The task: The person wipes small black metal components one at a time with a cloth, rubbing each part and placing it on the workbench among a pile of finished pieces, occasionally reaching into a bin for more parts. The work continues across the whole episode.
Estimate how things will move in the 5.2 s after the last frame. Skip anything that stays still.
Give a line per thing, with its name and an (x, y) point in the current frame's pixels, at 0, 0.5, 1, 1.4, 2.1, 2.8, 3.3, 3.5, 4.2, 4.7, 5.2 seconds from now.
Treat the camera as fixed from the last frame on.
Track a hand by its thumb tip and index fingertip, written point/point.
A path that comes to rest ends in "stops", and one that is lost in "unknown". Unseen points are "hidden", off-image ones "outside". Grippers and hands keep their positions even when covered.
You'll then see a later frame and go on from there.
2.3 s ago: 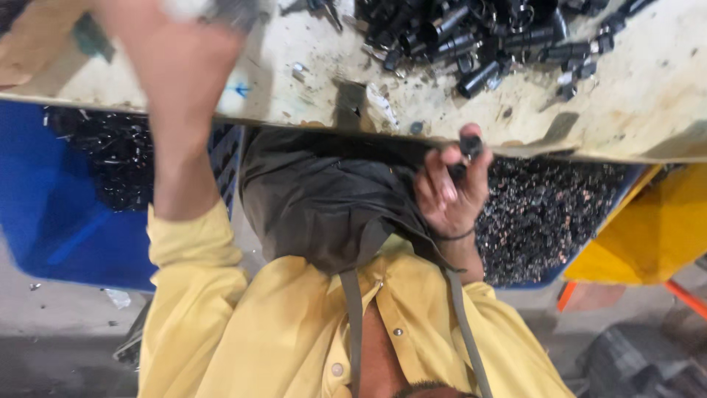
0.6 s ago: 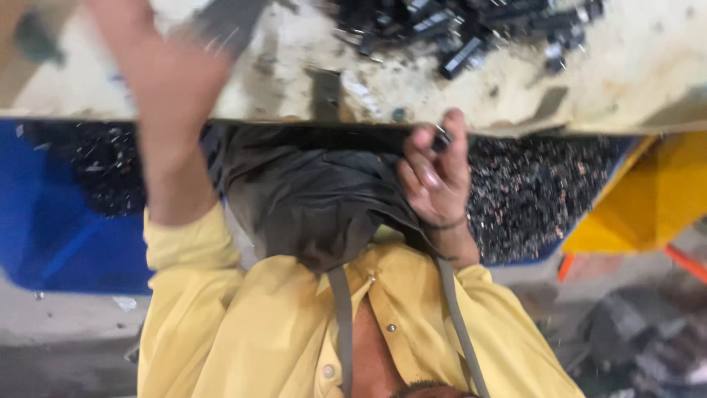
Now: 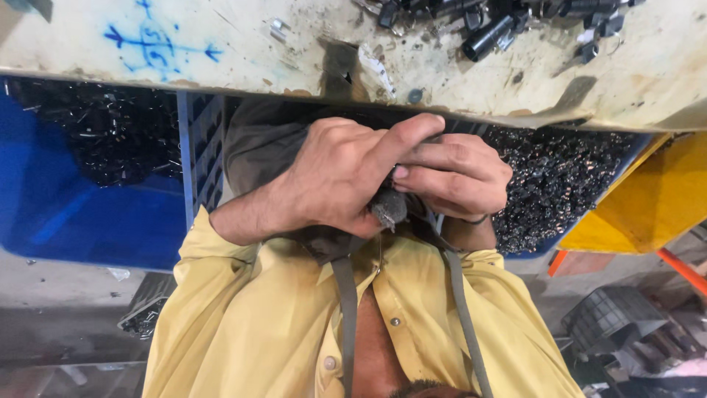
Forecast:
black cylindrical lock housing: hidden hidden hidden hidden (379, 81) (402, 178) (397, 192) hidden hidden hidden hidden
small round black switch insert: hidden hidden hidden hidden (615, 205) (441, 164) (406, 187) hidden hidden hidden hidden
small round black switch insert: hidden hidden hidden hidden hidden hidden hidden hidden (441, 122) (438, 165) (398, 180)
left hand: (379, 209)/(424, 121) (241, 145)/(172, 41) outside outside (410, 108)/(397, 78) (417, 174)/(419, 155) (398, 206)/(444, 138) (370, 210)/(436, 136) (353, 35)/outside (403, 166)/(402, 145) (399, 208)/(429, 130)
right hand: (404, 186)/(404, 172) (617, 165)/(633, 151) (573, 78)/(612, 85) (605, 138)/(607, 132) (662, 199)/(659, 186) (456, 175)/(461, 146) (403, 196)/(410, 185) (405, 189)/(402, 181) (460, 126)/(441, 111) (449, 183)/(457, 161) (398, 188)/(409, 177)

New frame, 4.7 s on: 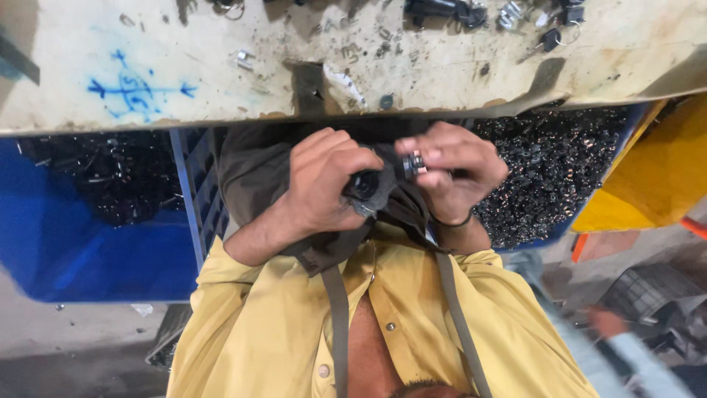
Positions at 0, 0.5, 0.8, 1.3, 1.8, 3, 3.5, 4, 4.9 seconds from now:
black cylindrical lock housing: (362, 184) (366, 190) (380, 187) hidden hidden hidden hidden hidden hidden
black cylindrical lock housing: hidden hidden hidden (69, 95) (322, 156) hidden hidden hidden hidden
black cylindrical lock housing: hidden hidden hidden hidden hidden hidden outside (205, 95) (358, 188)
small round black switch insert: (412, 165) (377, 184) (390, 181) hidden hidden hidden hidden hidden hidden
small round black switch insert: hidden hidden hidden (393, 125) (404, 137) hidden hidden hidden hidden
small round black switch insert: hidden hidden hidden hidden hidden (416, 81) (414, 117) (421, 127) (365, 184)
left hand: (381, 169)/(372, 150) (382, 211)/(392, 132) (386, 215)/(396, 144) outside/(15, 57) (346, 159)/(336, 105) (135, 176)/(52, 117) outside (234, 113)/(189, 56) (362, 205)/(397, 120)
right hand: (425, 181)/(432, 158) (378, 192)/(388, 180) (397, 185)/(409, 174) (420, 104)/(380, 103) (433, 141)/(418, 126) (434, 85)/(407, 87) (438, 115)/(427, 101) (443, 115)/(426, 110) (365, 198)/(369, 184)

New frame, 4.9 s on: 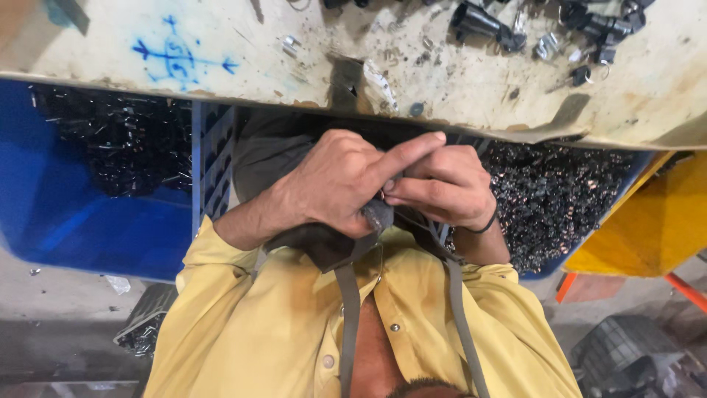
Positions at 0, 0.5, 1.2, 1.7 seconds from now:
small round black switch insert: hidden hidden (502, 98) (460, 133)
left hand: (380, 208)/(432, 130) (388, 209)/(437, 122) (189, 169)/(131, 105) (291, 2)/outside
right hand: (387, 201)/(394, 187) (385, 195)/(398, 184) (493, 118)/(458, 114) (474, 136)/(459, 113)

